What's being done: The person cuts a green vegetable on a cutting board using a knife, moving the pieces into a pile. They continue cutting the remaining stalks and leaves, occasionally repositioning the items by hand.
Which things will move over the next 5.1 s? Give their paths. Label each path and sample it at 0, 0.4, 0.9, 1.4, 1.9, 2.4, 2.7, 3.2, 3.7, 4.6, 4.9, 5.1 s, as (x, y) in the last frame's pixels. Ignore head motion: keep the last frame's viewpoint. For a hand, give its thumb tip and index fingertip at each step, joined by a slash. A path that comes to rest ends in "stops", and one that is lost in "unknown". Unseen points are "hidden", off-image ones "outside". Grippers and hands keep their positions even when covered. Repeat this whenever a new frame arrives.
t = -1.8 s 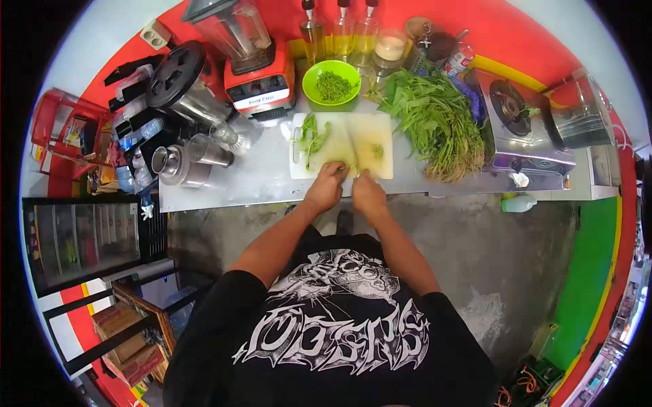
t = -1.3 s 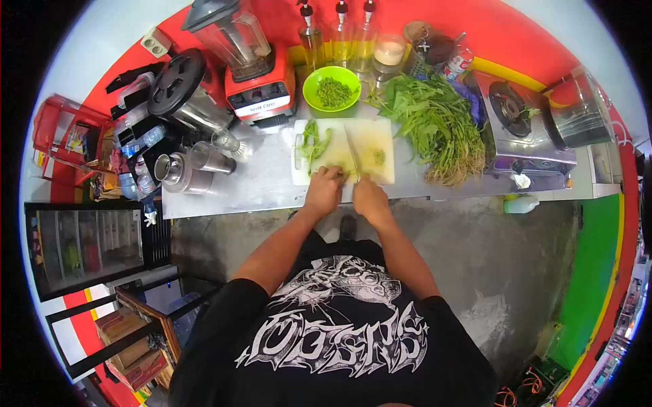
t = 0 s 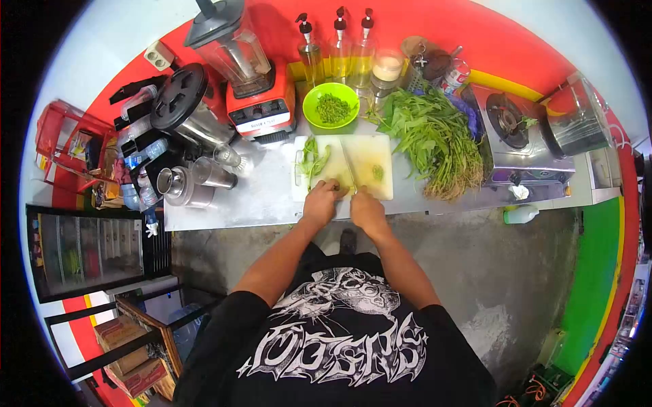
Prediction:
kitchen knife: (350, 166) (349, 167) (349, 169) (347, 164) (353, 172) (370, 164) (366, 168) (372, 161) (372, 162) (362, 162) stops
thin green stalk: (343, 188) (342, 188) (341, 189) (340, 188) (342, 189) (355, 180) (349, 183) (349, 180) (349, 180) (352, 181) stops
left hand: (330, 200)/(347, 188) (330, 200)/(346, 188) (332, 198)/(347, 188) (330, 196)/(345, 188) (332, 197)/(346, 187) (348, 187)/(359, 179) (341, 190)/(352, 182) (341, 187)/(352, 181) (340, 188)/(353, 179) (333, 193)/(353, 180) stops
right hand: (357, 198)/(363, 194) (354, 199)/(361, 195) (355, 199)/(361, 198) (352, 199)/(358, 197) (356, 201)/(365, 202) (370, 193)/(379, 195) (370, 195)/(379, 196) (373, 187)/(379, 193) (372, 189)/(380, 192) (364, 193)/(369, 194) (363, 196)/(371, 193) (361, 191)/(369, 188)

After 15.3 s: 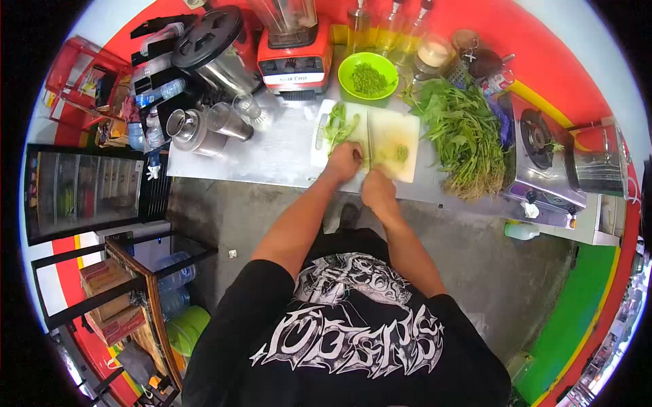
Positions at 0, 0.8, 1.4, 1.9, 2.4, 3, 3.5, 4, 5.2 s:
kitchen knife: (370, 139) (367, 137) (365, 140) (365, 137) (391, 144) (371, 139) (370, 145) stops
right hand: (371, 178)/(375, 175) (371, 176)/(374, 169) (368, 177)/(370, 174) (371, 181)/(373, 170) (390, 182)/(396, 176) (370, 173)/(381, 171) (369, 175)/(378, 176) (372, 179)/(378, 169) (371, 182)/(375, 177)

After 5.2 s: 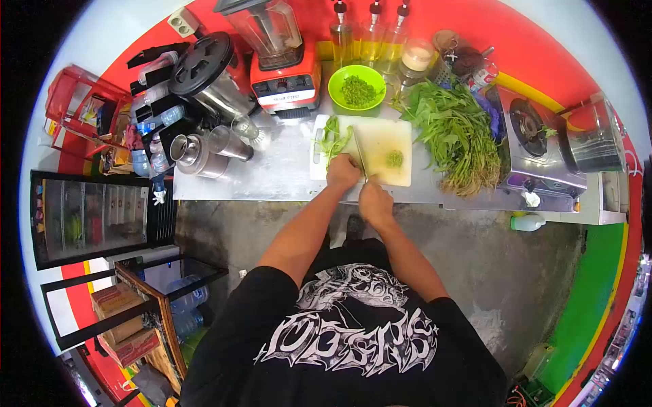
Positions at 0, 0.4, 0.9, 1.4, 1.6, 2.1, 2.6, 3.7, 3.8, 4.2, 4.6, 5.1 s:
kitchen knife: (361, 154) (359, 151) (376, 148) (383, 150) (391, 147) (383, 148) (389, 152) stops
green stalk with leaf: hidden hidden (328, 157) (328, 157) (328, 157) (328, 157) (328, 157) (325, 151) (324, 150) (326, 130) (330, 136) (375, 159)
left hand: (355, 164)/(356, 164) (355, 165)/(356, 164) (339, 169)/(338, 163) (327, 178)/(323, 168) (325, 180)/(322, 170) (331, 167)/(324, 164) (326, 167)/(323, 166) (320, 157)/(317, 155) (317, 153)/(314, 154) (317, 131)/(315, 130) (320, 134)/(321, 130) (368, 165)/(371, 156)
right hand: (369, 189)/(373, 184) (368, 186)/(372, 180) (372, 176)/(381, 174) (383, 178)/(390, 179) (388, 176)/(396, 176) (387, 178)/(393, 177) (393, 182)/(401, 184) stops

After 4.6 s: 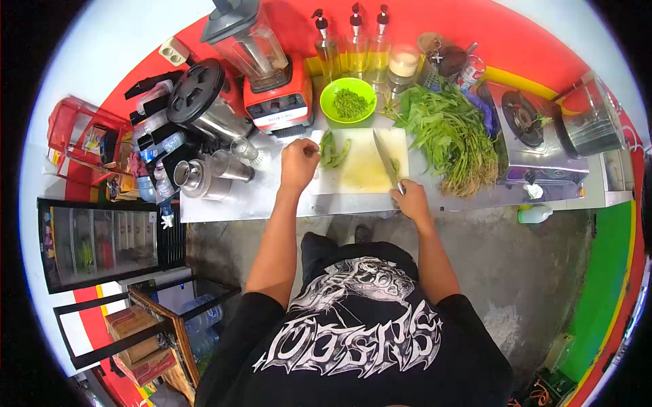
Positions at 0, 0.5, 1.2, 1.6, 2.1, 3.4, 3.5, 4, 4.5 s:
kitchen knife: (386, 159) (388, 160) (388, 159) (386, 163) (371, 163) (366, 157) stops
green stalk with leaf: (324, 152) (371, 169) (365, 172) stops
left hand: (315, 150)/(315, 147) (365, 176)/(368, 167) (355, 170)/(360, 162) (357, 172)/(358, 168) (360, 175)/(361, 173) stops
right hand: (393, 189)/(401, 188) (394, 189)/(401, 190) (393, 189)/(402, 191) (391, 191)/(400, 192) (379, 189)/(387, 188) (379, 191)/(381, 186) stops

